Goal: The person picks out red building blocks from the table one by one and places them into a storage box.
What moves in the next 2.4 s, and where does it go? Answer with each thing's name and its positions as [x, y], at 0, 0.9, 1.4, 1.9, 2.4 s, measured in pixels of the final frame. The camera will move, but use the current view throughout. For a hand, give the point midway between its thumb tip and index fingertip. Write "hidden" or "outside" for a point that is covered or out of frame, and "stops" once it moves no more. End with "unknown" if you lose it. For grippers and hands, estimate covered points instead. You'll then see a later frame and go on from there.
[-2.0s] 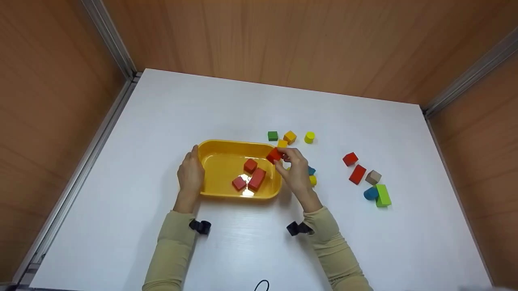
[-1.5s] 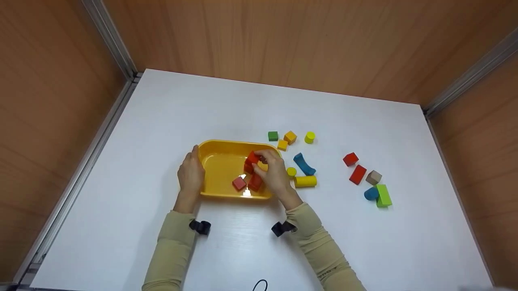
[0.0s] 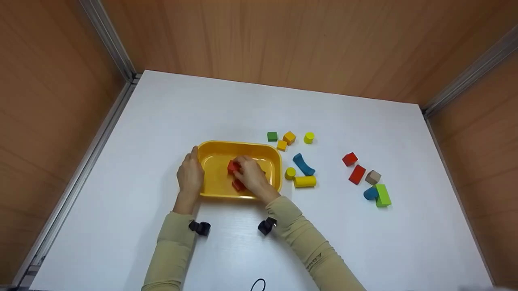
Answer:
right hand: [229, 168] [229, 171] [240, 168] [264, 166] [289, 163]

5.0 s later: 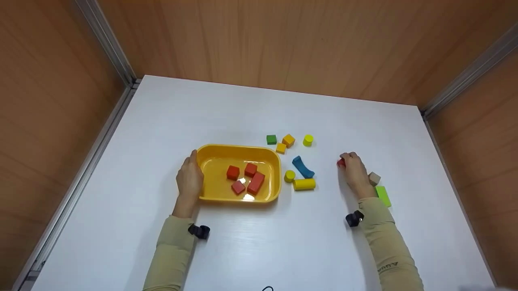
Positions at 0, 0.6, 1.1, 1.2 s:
red cube block: [342, 163] [329, 163] [311, 165] [307, 165]
right hand: [338, 161] [323, 163] [305, 166] [301, 167]

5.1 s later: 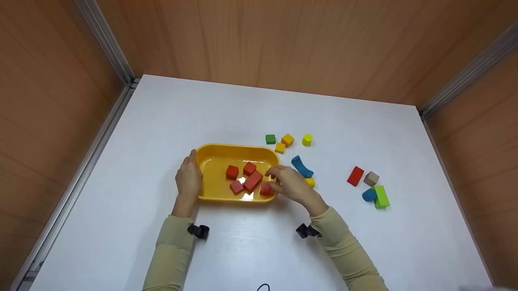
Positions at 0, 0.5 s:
right hand: [262, 181] [290, 170]

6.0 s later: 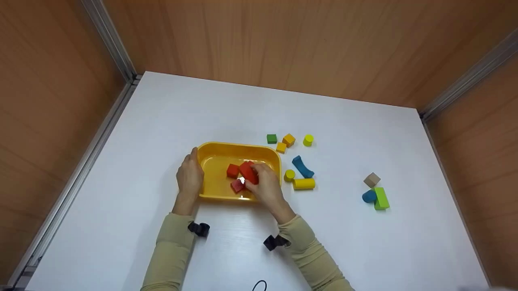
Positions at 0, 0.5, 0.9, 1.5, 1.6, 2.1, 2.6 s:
red rectangular block: [248, 171] [230, 175] [222, 181] [218, 183] stops
right hand: [243, 174] [226, 178] [219, 188] stops

